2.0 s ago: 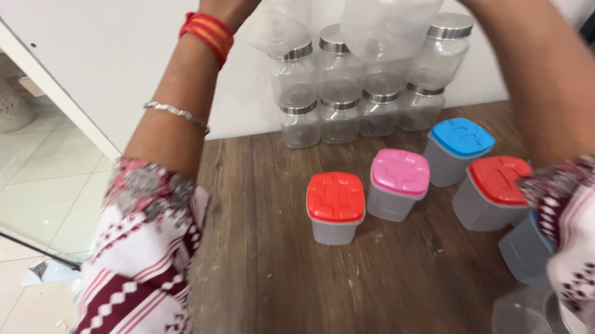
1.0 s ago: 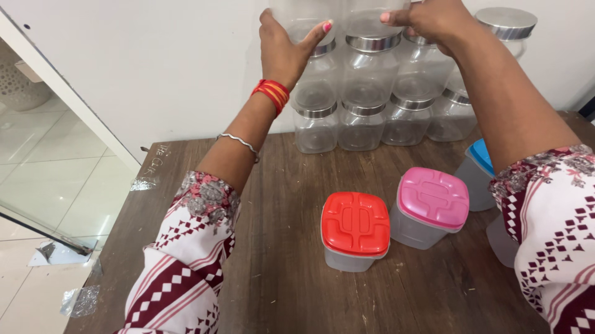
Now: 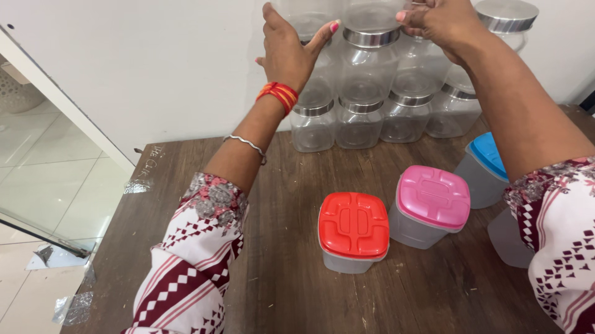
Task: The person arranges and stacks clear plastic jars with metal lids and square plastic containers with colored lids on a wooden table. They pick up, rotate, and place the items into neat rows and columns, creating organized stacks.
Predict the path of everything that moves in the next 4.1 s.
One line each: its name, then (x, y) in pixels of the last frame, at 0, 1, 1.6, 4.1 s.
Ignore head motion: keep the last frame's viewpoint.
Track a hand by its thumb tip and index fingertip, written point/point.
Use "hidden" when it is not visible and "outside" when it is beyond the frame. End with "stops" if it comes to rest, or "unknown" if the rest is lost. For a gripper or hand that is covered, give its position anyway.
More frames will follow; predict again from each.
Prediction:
clear jar with metal lid: (307, 17) (321, 34) stops
clear jar with metal lid: (372, 13) (389, 21) stops
clear jar with metal lid: hidden hidden outside (454, 22)
left hand: (338, 28)/(264, 6) (397, 115)/outside outside/(239, 294) (385, 180)/(354, 114)
right hand: (400, 17)/(405, 10) outside (569, 298)/(577, 226) unknown

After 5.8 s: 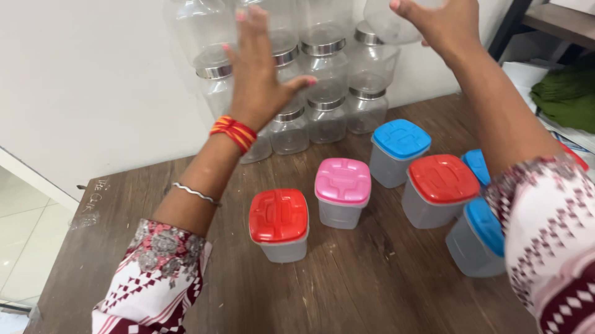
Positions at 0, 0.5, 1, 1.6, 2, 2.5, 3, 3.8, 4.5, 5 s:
clear jar with metal lid: (398, 20) (386, 11) (380, 29) hidden hidden hidden hidden hidden hidden hidden
red-lidded plastic container: (280, 225) (280, 225) (280, 225) (300, 272) (295, 326) outside stops
pink-lidded plastic container: (342, 192) (342, 192) (342, 192) (345, 264) (356, 330) stops
blue-lidded plastic container: (479, 239) (479, 239) (479, 239) (479, 239) (478, 221) (377, 222) (288, 196) (269, 170) (266, 168) (271, 171)
blue-lidded plastic container: (398, 152) (398, 152) (398, 152) (398, 152) (398, 152) (398, 152) (398, 152) (398, 152) (399, 160) (326, 171)
left hand: (312, 81)/(258, 9) (251, 46)/(170, 26) (264, 106)/(179, 69) (321, 280)/(307, 204) outside/(317, 229) (296, 208)/(299, 179) (305, 226)/(271, 186) (266, 193)/(252, 178) (270, 194)/(246, 180) (271, 194)/(252, 182)
right hand: (396, 8)/(418, 7) outside (403, 24)/(422, 0) (359, 271)/(336, 207) (453, 221)/(497, 188) (378, 238)/(387, 194) (302, 216)/(316, 173) (292, 217)/(294, 177) (383, 167)/(415, 142) (327, 185)/(341, 148)

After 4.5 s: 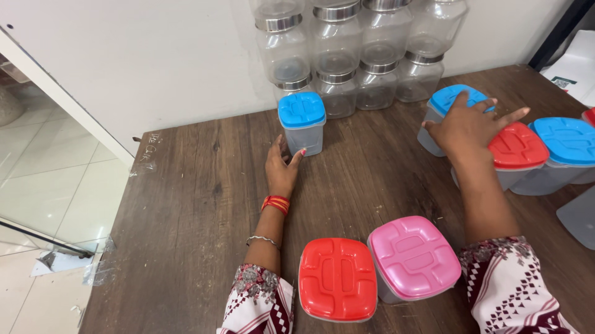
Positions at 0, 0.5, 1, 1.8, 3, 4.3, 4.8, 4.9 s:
blue-lidded plastic container: (450, 115) (368, 123) (364, 122) (354, 117) (350, 115) (357, 119) stops
blue-lidded plastic container: (556, 154) (556, 154) (556, 154) (556, 154) (556, 154) (567, 156) (471, 78) (427, 104)
right hand: (427, 126)/(467, 99) (365, 143)/(384, 102) (362, 146)/(390, 108) (354, 143)/(370, 136) (350, 144)/(371, 118) (558, 155)/outside (451, 95)/(499, 70) (408, 109)/(449, 86)

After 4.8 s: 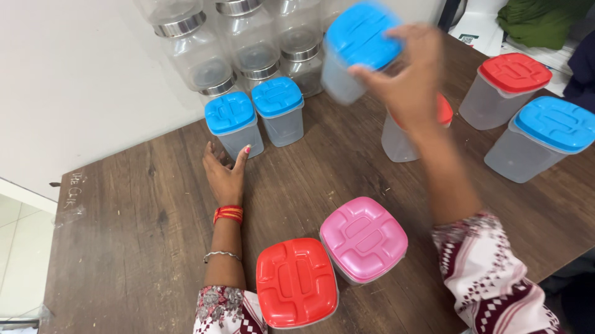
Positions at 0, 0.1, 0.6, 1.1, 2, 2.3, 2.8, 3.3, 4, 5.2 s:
blue-lidded plastic container: (234, 125) (234, 125) (234, 126) (234, 129) (230, 127) (230, 129) (228, 129) (227, 130) (222, 123) (222, 123)
blue-lidded plastic container: (280, 110) (280, 110) (280, 110) (280, 110) (280, 110) (280, 110) (277, 116) (275, 117) (267, 109) (267, 109)
blue-lidded plastic container: (359, 51) (333, 84) (333, 96) (334, 94) (327, 94) (326, 94) (325, 96) (325, 96) (323, 97) (312, 91)
left hand: (249, 149)/(208, 142) (250, 149)/(209, 143) (255, 151)/(213, 141) (260, 155)/(210, 138) (254, 152)/(211, 140) (256, 154)/(207, 138) (255, 156)/(206, 136) (255, 158)/(210, 136) (261, 151)/(203, 133) (227, 153)/(195, 139)
right hand: (356, 71)/(390, 39) (324, 91)/(355, 62) (318, 117)/(355, 71) (319, 123)/(367, 83) (318, 128)/(350, 88) (315, 128)/(360, 84) (289, 147)/(307, 119) (290, 146)/(301, 118) (304, 125)/(357, 89) (392, 169)/(396, 158)

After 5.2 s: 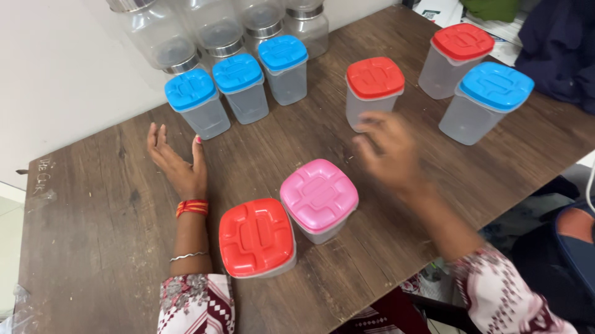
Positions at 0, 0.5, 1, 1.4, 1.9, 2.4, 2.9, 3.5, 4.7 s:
blue-lidded plastic container: (485, 102) (475, 100) (338, 20) (317, 48) (312, 49) (297, 45) stops
red-lidded plastic container: (455, 59) (455, 59) (455, 59) (455, 59) (455, 59) (455, 59) (443, 41) (196, 134) (133, 59)
left hand: (197, 137)/(162, 124) (253, 160)/(252, 149) (264, 175)/(256, 160) (268, 178)/(257, 161) (268, 177)/(258, 163) (260, 174)/(254, 160) (256, 167)/(245, 149) (252, 156)/(181, 135) (180, 100)/(125, 73)
right hand: (360, 143)/(363, 132) (467, 105)/(510, 69) (333, 24)/outside (315, 53)/(339, 29) (321, 60)/(335, 33) (377, 37)/(397, 6) (446, 36)/(476, 5) (224, 131)/(232, 107) (262, 142)/(264, 148)

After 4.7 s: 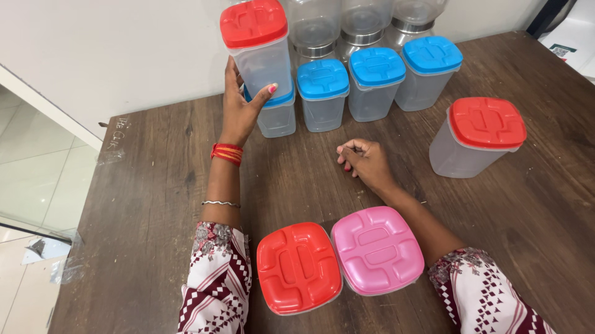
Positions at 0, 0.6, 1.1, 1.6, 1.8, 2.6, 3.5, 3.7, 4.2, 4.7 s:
red-lidded plastic container: (298, 268) (298, 268) (298, 268) (298, 268) (298, 268) (298, 268) (298, 268) (298, 268) (298, 268) (295, 256)
red-lidded plastic container: (476, 136) (476, 136) (471, 139) (375, 24) (350, 32) (331, 37) (337, 38) (336, 37) (329, 35) (329, 35)
left hand: (276, 90)/(234, 53) (285, 118)/(217, 88) (301, 128)/(236, 96) (306, 130)/(243, 102) (301, 129)/(244, 100) (299, 129)/(250, 102) (300, 130)/(250, 104) (300, 130)/(250, 104) (287, 134)/(238, 102) (256, 122)/(196, 100)
right hand: (341, 149)/(340, 155) (339, 147)/(337, 145) (452, 143)/(501, 107) (358, 39)/outside (319, 38)/outside (328, 56)/outside (339, 53)/outside (340, 55)/outside (348, 290)/(285, 204) (325, 299)/(281, 218)

